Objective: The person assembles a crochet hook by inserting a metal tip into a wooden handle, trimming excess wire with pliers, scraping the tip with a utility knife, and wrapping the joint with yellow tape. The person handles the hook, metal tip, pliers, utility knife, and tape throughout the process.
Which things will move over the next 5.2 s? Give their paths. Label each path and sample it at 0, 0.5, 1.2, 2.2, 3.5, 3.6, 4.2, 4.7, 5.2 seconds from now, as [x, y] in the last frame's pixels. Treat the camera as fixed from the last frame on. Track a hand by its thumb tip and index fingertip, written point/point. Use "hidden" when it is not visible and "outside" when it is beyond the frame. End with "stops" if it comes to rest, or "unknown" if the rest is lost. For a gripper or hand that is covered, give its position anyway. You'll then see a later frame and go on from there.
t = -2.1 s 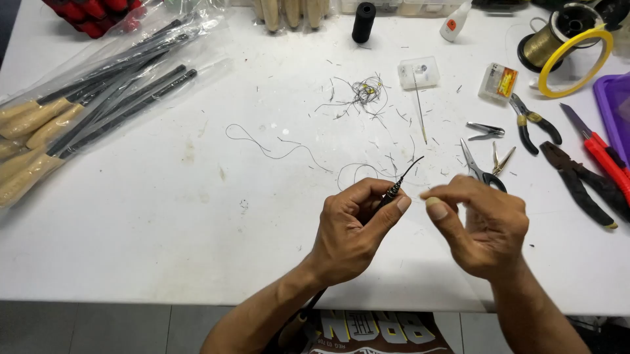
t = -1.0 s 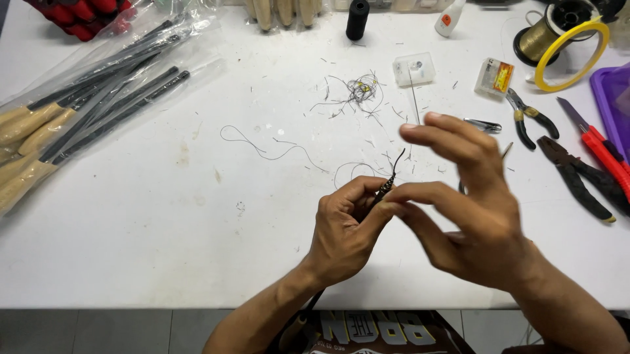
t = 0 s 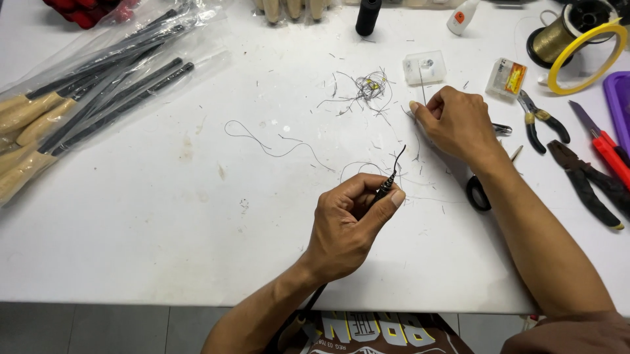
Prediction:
long thin metal needle: [424, 96] [442, 88] [465, 82] [464, 236] [453, 231] [461, 229] [444, 89] [428, 100] [433, 105]
right hand: [417, 105]/[430, 112] [443, 101]/[447, 107] [463, 79]/[466, 86] [478, 236]/[497, 234] [464, 229]/[478, 228] [473, 225]/[489, 224] [441, 103]/[446, 109] [429, 107]/[436, 110] [442, 191]/[403, 188]

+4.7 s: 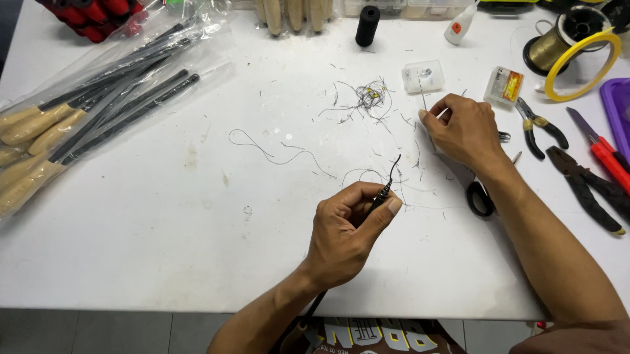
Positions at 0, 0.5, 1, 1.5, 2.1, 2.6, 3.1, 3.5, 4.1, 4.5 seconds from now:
black rod with wooden handle: [321, 296] [329, 292] [337, 278] [335, 280] [334, 280] [335, 277] [342, 270] [348, 261] [363, 297] [366, 298]
gold nail clipper: [516, 158] [516, 158] [516, 158] [516, 158] [516, 158] [516, 158] [506, 167] [512, 157] [493, 203] [478, 217]
left hand: [394, 203]/[397, 204] [400, 205]/[402, 201] [403, 197]/[403, 194] [387, 195]/[392, 184] [396, 200]/[389, 176] [396, 201]/[387, 175] [395, 198]/[388, 169] [393, 197]/[388, 205] [428, 231]/[418, 233] [424, 233]/[417, 230]
right hand: [426, 115]/[434, 118] [439, 198]/[401, 195] [429, 199]/[427, 202] [431, 197]/[429, 202] [429, 194]/[428, 199] [424, 192]/[421, 196] [508, 151]/[523, 155] [510, 152]/[512, 167] [497, 227]/[536, 174] [472, 244]/[506, 207]

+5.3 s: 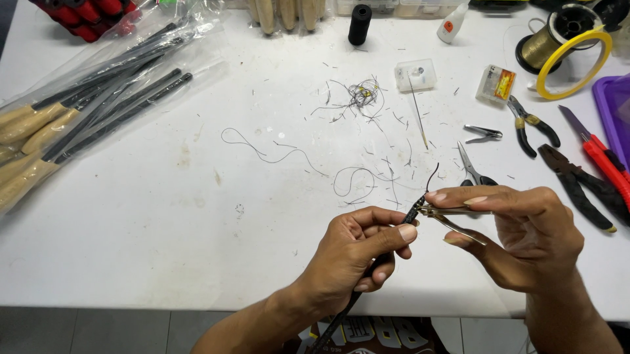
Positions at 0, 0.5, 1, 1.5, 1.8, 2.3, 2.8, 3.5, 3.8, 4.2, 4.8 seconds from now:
black rod with wooden handle: [354, 296] [356, 295] [340, 275] [332, 256] [337, 253] [333, 276] [325, 283] [323, 287] [323, 285] [328, 276] [329, 277]
gold nail clipper: [453, 215] [453, 217] [445, 196] [453, 158] [460, 165] [452, 179] [454, 184] [454, 190] [453, 192] [449, 200] [420, 216]
left hand: [412, 230]/[406, 225] [413, 229]/[407, 224] [385, 205]/[381, 198] [374, 188]/[371, 183] [384, 187]/[380, 183] [395, 206]/[396, 190] [389, 199]/[398, 201] [393, 202]/[396, 193] [401, 210]/[396, 192] [402, 212]/[407, 212] [400, 221]/[407, 221]
right hand: [449, 243]/[478, 205] [452, 243]/[473, 208] [435, 217]/[451, 183] [456, 159]/[448, 158] [478, 165]/[465, 174] [465, 197]/[447, 191] [464, 206]/[451, 193] [464, 218]/[449, 200] [465, 211]/[451, 203] [460, 225]/[455, 206] [420, 240]/[459, 225]

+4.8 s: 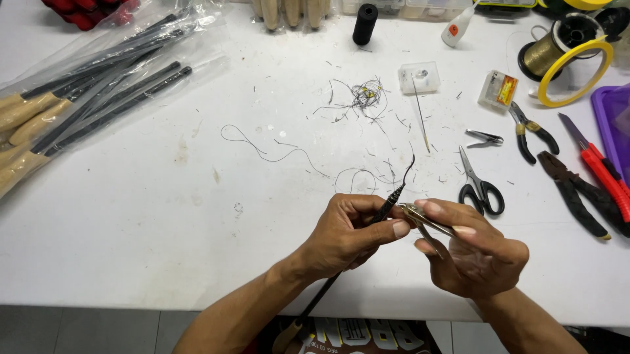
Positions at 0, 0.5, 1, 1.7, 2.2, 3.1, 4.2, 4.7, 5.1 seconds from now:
black rod with wooden handle: [332, 280] [331, 280] [332, 280] [333, 281] [319, 253] [303, 243] [284, 206] stops
gold nail clipper: [426, 221] [423, 222] [422, 222] [426, 222] [458, 171] [422, 175] [404, 191] [387, 202] [362, 172]
left hand: [405, 226]/[412, 225] [404, 227]/[414, 222] [405, 227]/[415, 222] [408, 227]/[416, 221] [372, 176]/[372, 185] [328, 155]/[324, 151] [365, 173]/[368, 137] [392, 211]/[399, 202] [359, 177]/[365, 176]
right hand: [424, 244]/[466, 231] [421, 244]/[462, 235] [423, 243]/[462, 236] [424, 241]/[464, 233] [451, 185]/[488, 163] [415, 181]/[416, 182] [419, 184]/[404, 181] [400, 199]/[398, 182] [513, 135]/[525, 119]

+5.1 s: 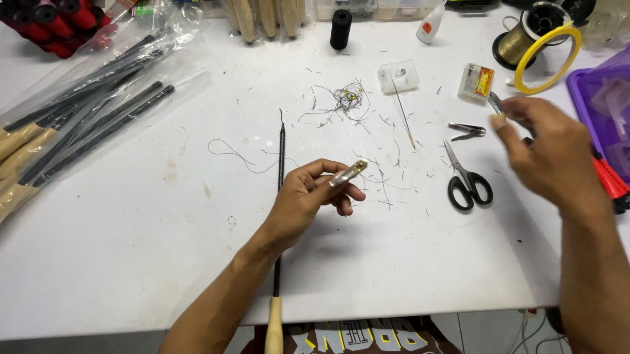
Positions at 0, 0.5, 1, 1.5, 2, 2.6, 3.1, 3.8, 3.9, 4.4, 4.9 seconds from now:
gold nail clipper: [348, 174] [338, 179] [339, 183] [347, 188] stops
red utility knife: [608, 177] [575, 140] [591, 136] [473, 219] [453, 214] [457, 207] [456, 216] [452, 212] [462, 200] [455, 215] [452, 213]
left hand: [346, 179]/[352, 177] [335, 184]/[334, 201] [338, 185]/[333, 202] [341, 186]/[340, 205] [344, 188]/[342, 208] stops
right hand: [493, 125]/[504, 108] [570, 144]/[584, 126] [564, 145]/[581, 157] [461, 226]/[438, 198] [452, 216]/[414, 197] [463, 211]/[423, 184] [443, 224]/[418, 197] [457, 218]/[419, 189] [454, 211]/[429, 182] [436, 225]/[417, 196] [439, 217]/[416, 192]

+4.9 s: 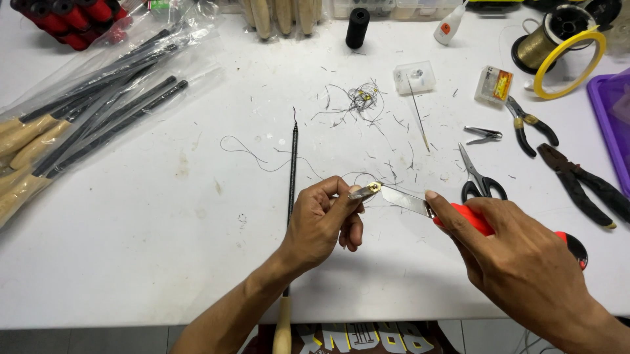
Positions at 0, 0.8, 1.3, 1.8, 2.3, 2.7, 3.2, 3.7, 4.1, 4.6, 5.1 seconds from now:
gold nail clipper: [365, 192] [362, 191] [369, 196] [370, 199] [357, 193] [354, 188] [365, 202] [380, 221] [375, 200] [374, 188] [398, 210]
red utility knife: [471, 218] [467, 221] [465, 219] [468, 210] [479, 208] [480, 207] [487, 212] [490, 242] [563, 155] [597, 137] [456, 210]
left hand: [359, 186]/[355, 213] [354, 189]/[350, 213] [360, 193]/[354, 216] [361, 196]/[355, 219] [350, 194]/[352, 221] [349, 189]/[363, 225] [356, 200]/[359, 213] [357, 221]/[368, 214] [357, 199]/[362, 209] [360, 192]/[366, 192] [385, 220]/[389, 205]
right hand: [457, 222]/[434, 196] [444, 234]/[442, 200] [441, 230]/[441, 196] [446, 220]/[447, 187] [470, 213]/[460, 186] [475, 212]/[465, 192] [478, 219]/[470, 199] [466, 251]/[469, 213] [542, 148]/[545, 139] [581, 127]/[592, 126] [420, 217]/[410, 200]

